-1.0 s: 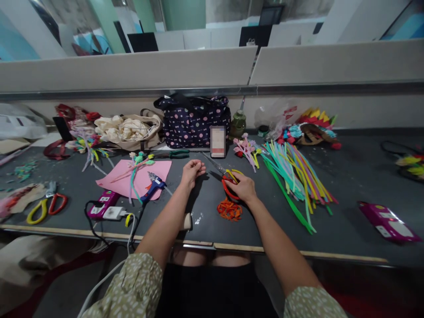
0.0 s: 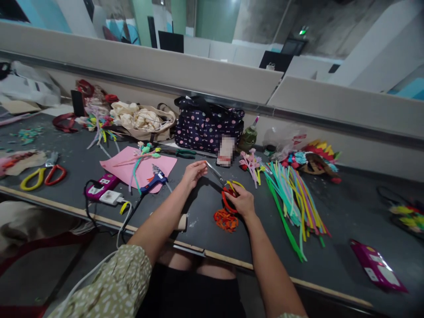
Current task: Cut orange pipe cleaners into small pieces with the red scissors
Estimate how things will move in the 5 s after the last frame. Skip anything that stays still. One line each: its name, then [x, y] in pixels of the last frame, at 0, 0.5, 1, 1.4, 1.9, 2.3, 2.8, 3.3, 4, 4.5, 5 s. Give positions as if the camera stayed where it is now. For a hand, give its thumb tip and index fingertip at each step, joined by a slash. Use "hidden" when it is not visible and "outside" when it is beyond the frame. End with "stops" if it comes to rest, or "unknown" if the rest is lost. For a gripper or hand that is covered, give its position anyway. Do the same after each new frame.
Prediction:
small orange pipe cleaner piece: [206, 164] [205, 165] [204, 166] [202, 167] [203, 168] [203, 167] [199, 169] [201, 165] stops

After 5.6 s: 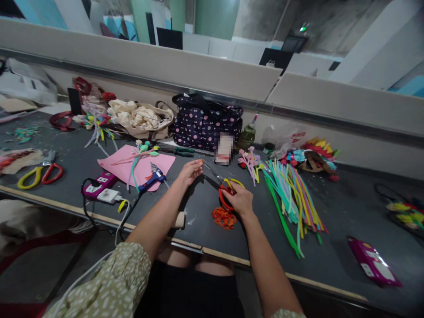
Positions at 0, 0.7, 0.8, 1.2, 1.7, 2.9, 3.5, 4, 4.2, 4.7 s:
red and yellow handled scissors: [224, 184] [223, 183] [223, 183] [223, 184] [222, 185] [227, 185] [236, 180] [244, 178] stops
small orange pipe cleaner piece: [202, 163] [201, 163] [202, 163] [202, 165] [200, 166] [197, 165] [220, 191] hidden hidden hidden
left hand: [204, 163]/[202, 161] [204, 167]/[201, 164] [203, 167]/[201, 164] [204, 167]/[202, 164] [202, 167]/[200, 164] [198, 166]/[196, 163] [219, 194]/[221, 192] [222, 185]/[222, 185] [225, 189]/[225, 189] [228, 190]/[226, 192]
right hand: [224, 190]/[227, 182] [222, 190]/[226, 182] [222, 190]/[226, 182] [222, 190]/[225, 182] [220, 190]/[223, 184] [226, 190]/[232, 186] [236, 182]/[240, 182] [244, 179]/[241, 180] stops

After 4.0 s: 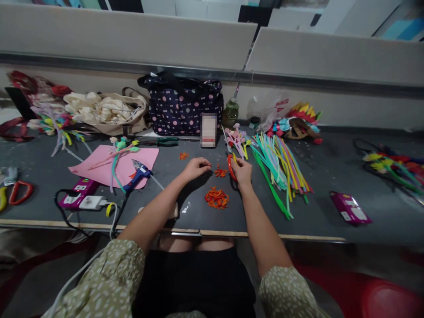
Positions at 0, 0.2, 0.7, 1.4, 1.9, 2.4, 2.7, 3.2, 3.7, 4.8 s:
red and yellow handled scissors: [231, 158] [231, 157] [230, 158] [216, 168] [214, 169] stops
small orange pipe cleaner piece: hidden hidden [216, 171] [187, 148] [188, 148] [187, 148] [185, 146] [184, 147] [185, 148] [186, 151]
left hand: [210, 169]/[211, 169] [214, 172]/[215, 173] [217, 173]/[216, 175] [187, 146]/[185, 149] [190, 147]/[188, 149] [190, 147]/[187, 149] [186, 146]/[185, 146] [187, 147]/[185, 147] [187, 149]/[186, 148] [187, 152]/[186, 151]
right hand: [231, 159]/[229, 160] [231, 159]/[229, 161] [229, 160]/[229, 162] [214, 173]/[215, 166] [212, 174]/[214, 166] [212, 173]/[214, 165] [213, 173]/[214, 165] [212, 174]/[213, 166] stops

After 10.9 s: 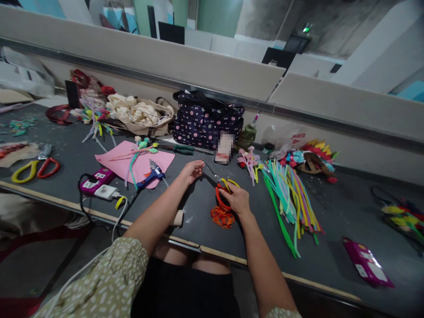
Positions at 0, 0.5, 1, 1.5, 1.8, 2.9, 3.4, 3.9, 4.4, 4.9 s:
small orange pipe cleaner piece: [203, 163] [200, 162] [198, 162] [201, 163] [203, 163] [203, 163] [202, 159] [202, 159] [212, 170] [219, 186]
left hand: [204, 164]/[203, 162] [202, 162]/[200, 161] [201, 161]/[198, 160] [203, 162]/[201, 162] [204, 163]/[202, 162] [204, 162]/[203, 162] [205, 161]/[203, 161] [206, 161]/[203, 162] [213, 172]/[211, 173] [219, 190]/[219, 191]

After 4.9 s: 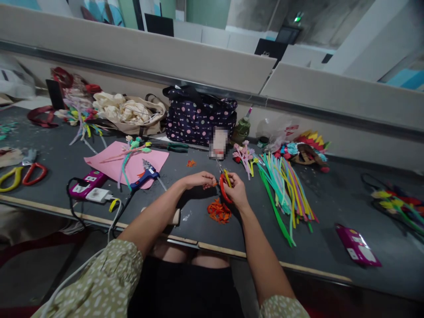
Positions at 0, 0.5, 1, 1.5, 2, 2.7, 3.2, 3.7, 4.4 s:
small orange pipe cleaner piece: hidden hidden [216, 182] [207, 164] [197, 155] [198, 157] [198, 159] [199, 159] [192, 156]
left hand: [214, 186]/[214, 187] [219, 184]/[217, 185] [218, 186]/[217, 187] [208, 166]/[207, 165] [198, 157]/[196, 156] [200, 159]/[198, 157] [200, 160]/[199, 159] [200, 160]/[198, 159] [194, 156]/[192, 157]

